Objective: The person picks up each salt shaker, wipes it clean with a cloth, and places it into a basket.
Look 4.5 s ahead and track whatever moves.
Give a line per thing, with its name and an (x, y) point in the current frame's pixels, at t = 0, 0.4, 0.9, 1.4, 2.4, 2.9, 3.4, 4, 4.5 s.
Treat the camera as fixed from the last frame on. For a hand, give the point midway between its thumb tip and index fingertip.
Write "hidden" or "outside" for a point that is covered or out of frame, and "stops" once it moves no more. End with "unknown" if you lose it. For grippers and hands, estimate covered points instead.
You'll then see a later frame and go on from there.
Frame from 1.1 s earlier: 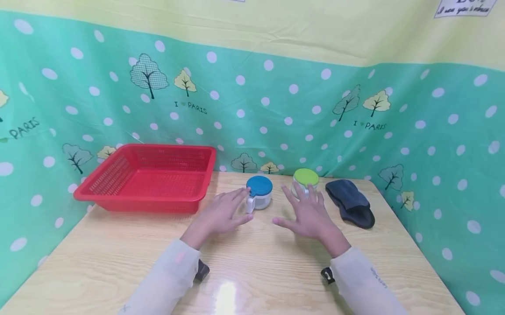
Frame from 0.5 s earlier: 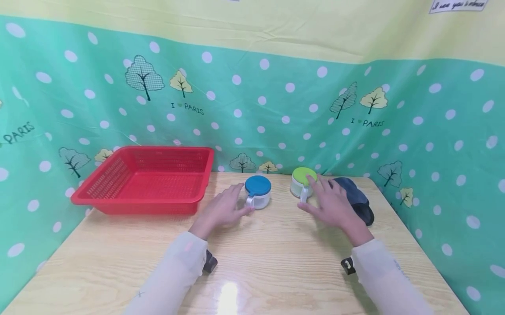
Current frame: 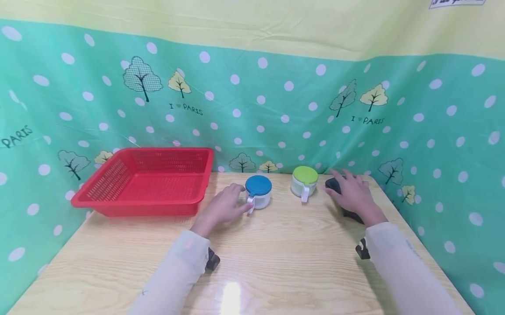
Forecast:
salt shaker with blue lid: (258, 192) (258, 192) (258, 192) (258, 192) (258, 189) (257, 189) (256, 190) (256, 185) (253, 181)
dark gray cloth: (344, 196) (344, 196) (338, 191) (339, 191) (339, 191) (339, 191) (338, 188) (338, 185) (338, 176)
left hand: (245, 198) (244, 202) (244, 202) (245, 201) (245, 199) (244, 196) (241, 195) (240, 189) (237, 185)
right hand: (328, 179) (334, 186) (335, 193) (338, 195) (339, 196) (339, 197) (340, 195) (343, 190) (344, 182)

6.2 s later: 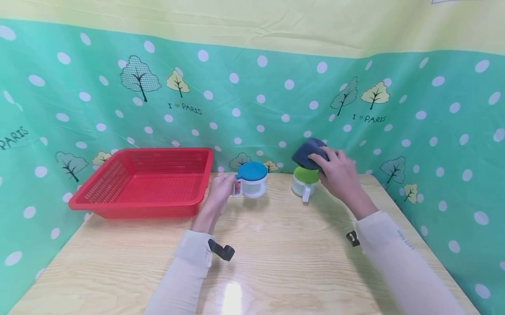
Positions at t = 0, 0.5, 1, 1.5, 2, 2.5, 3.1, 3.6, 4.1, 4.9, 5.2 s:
dark gray cloth: (309, 155) (295, 159) (282, 164) (272, 170) (264, 176) (260, 180) (260, 189) (264, 186) (274, 178) stops
right hand: (314, 163) (300, 168) (287, 174) (278, 181) (269, 189) (263, 195) (263, 203) (270, 200) (279, 191) stops

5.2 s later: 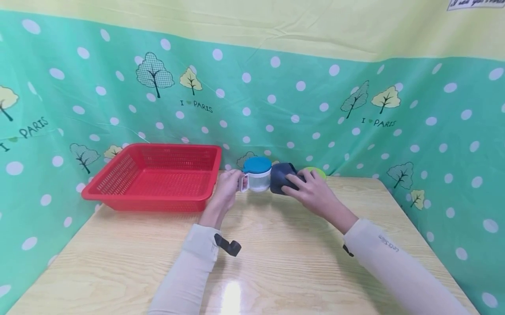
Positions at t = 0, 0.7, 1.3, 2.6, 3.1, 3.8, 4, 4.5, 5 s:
dark gray cloth: (283, 178) (274, 185) (266, 195) (268, 199) (275, 193) (279, 190) (277, 191) (266, 195) (270, 194)
right hand: (286, 190) (275, 198) (270, 209) (271, 207) (278, 200) (282, 197) (280, 198) (270, 201) (273, 199)

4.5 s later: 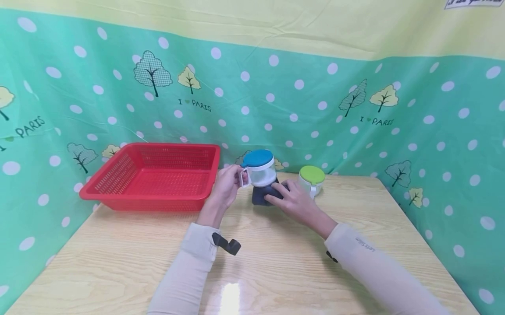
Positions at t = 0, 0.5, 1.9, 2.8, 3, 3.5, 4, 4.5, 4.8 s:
dark gray cloth: (265, 194) (269, 193) (264, 194) (267, 194) (272, 192) (276, 187) (279, 181) (284, 172) (284, 169)
right hand: (269, 200) (272, 198) (267, 200) (271, 202) (274, 199) (279, 194) (280, 188) (283, 183) (282, 180)

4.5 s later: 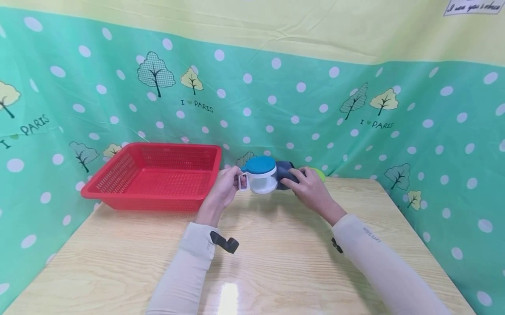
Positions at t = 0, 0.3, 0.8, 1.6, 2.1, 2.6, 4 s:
dark gray cloth: (285, 173) (285, 170) (284, 165) (285, 170) (285, 163) (282, 174) (284, 173)

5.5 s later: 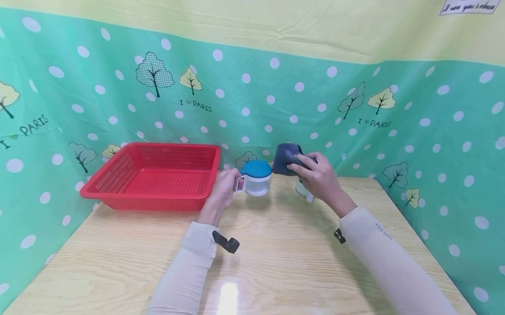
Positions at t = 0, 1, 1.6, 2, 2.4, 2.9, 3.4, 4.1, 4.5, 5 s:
salt shaker with blue lid: (256, 178) (263, 182) (262, 178) (260, 178) (264, 181) (259, 182) (259, 183) (255, 180) (254, 181) (247, 182)
dark gray cloth: (287, 159) (270, 159) (281, 153) (277, 158) (268, 158) (266, 162) (267, 164) (267, 163) (267, 164) (261, 173)
right hand: (291, 171) (272, 168) (282, 164) (280, 169) (272, 165) (273, 170) (271, 171) (271, 172) (270, 176) (262, 188)

